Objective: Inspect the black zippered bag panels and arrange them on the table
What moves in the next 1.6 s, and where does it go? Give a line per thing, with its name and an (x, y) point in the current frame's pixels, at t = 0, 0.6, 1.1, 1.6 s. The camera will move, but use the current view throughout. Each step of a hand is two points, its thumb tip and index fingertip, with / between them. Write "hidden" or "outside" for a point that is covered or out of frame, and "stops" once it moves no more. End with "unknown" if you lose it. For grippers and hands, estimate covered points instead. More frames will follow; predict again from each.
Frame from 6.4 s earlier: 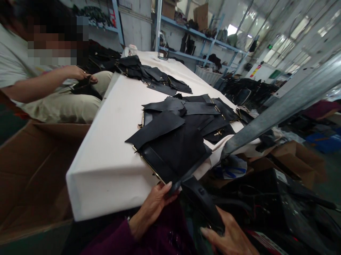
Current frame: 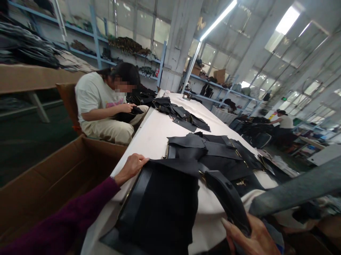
black handheld tool: (229, 200) (232, 207) (226, 210) (231, 188)
black zippered bag panel: (160, 205) (169, 214) (181, 210) (181, 212)
left hand: (150, 160)/(146, 168) (183, 186)/(187, 188) (194, 179)/(197, 178) (191, 185)/(195, 183)
right hand: (223, 218)/(230, 232) (227, 223)/(232, 235) (222, 229)/(223, 231) (226, 202)/(230, 212)

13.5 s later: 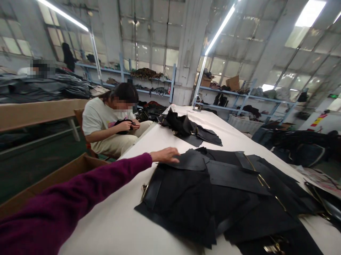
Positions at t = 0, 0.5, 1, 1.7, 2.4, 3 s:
black handheld tool: hidden hidden (145, 234) (139, 220) (202, 234) (161, 207)
black zippered bag panel: (180, 195) (174, 210) (167, 199) (163, 194) (174, 215) (159, 219)
left hand: (181, 159)/(182, 155) (158, 171)/(154, 177) (140, 190)/(139, 195) (138, 192)/(136, 196) (166, 184)/(168, 186) (163, 181)/(160, 182)

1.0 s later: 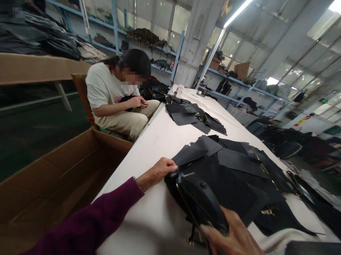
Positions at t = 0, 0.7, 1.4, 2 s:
black handheld tool: (205, 202) (196, 192) (242, 203) (211, 184)
black zippered bag panel: (205, 177) (204, 174) (207, 189) (200, 191)
left hand: (179, 168)/(177, 172) (178, 170)/(176, 173) (197, 165)/(198, 167) (198, 163)/(194, 163)
right hand: (202, 220)/(204, 226) (194, 208)/(199, 215) (238, 217)/(240, 227) (210, 201)/(214, 207)

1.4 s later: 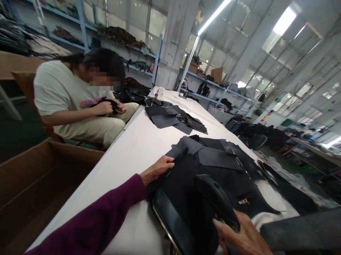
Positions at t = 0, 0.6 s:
black handheld tool: (217, 200) (187, 187)
black zippered bag panel: (186, 191) (178, 196)
right hand: (213, 217)/(217, 225) (186, 206)/(189, 211)

